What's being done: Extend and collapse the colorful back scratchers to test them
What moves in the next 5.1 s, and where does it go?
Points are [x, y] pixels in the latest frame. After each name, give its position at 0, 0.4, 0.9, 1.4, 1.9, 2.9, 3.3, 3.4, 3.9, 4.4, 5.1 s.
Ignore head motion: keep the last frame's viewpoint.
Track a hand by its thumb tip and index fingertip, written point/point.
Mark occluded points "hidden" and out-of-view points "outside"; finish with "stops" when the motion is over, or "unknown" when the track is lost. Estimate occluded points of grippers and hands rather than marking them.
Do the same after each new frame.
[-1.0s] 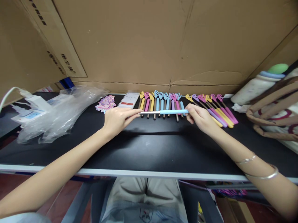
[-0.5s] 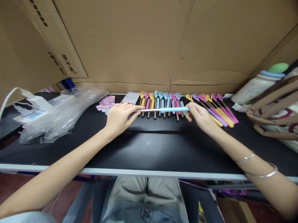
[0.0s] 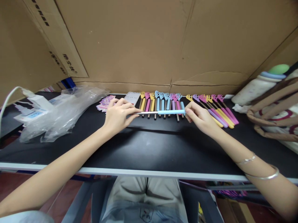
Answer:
right hand: [185, 109]/[188, 115] [181, 112]/[187, 122] [183, 111]/[184, 114] [180, 116]/[184, 120] [183, 111]/[182, 115] [180, 115]/[182, 120] [179, 116]/[180, 116] [179, 117]/[180, 117] [177, 121]/[178, 120] [177, 120]/[177, 120] [181, 114]/[179, 114]

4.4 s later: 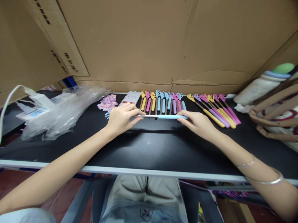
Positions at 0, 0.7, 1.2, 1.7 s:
light blue telescopic back scratcher: [149, 116] [151, 113] [161, 111] [160, 111]
left hand: [143, 116]/[142, 114] [142, 114]/[143, 112] [136, 115]/[136, 114] [133, 111]/[133, 110]
right hand: [178, 119]/[178, 120] [182, 113]/[180, 114] [188, 110]/[187, 110] [186, 113]/[187, 113]

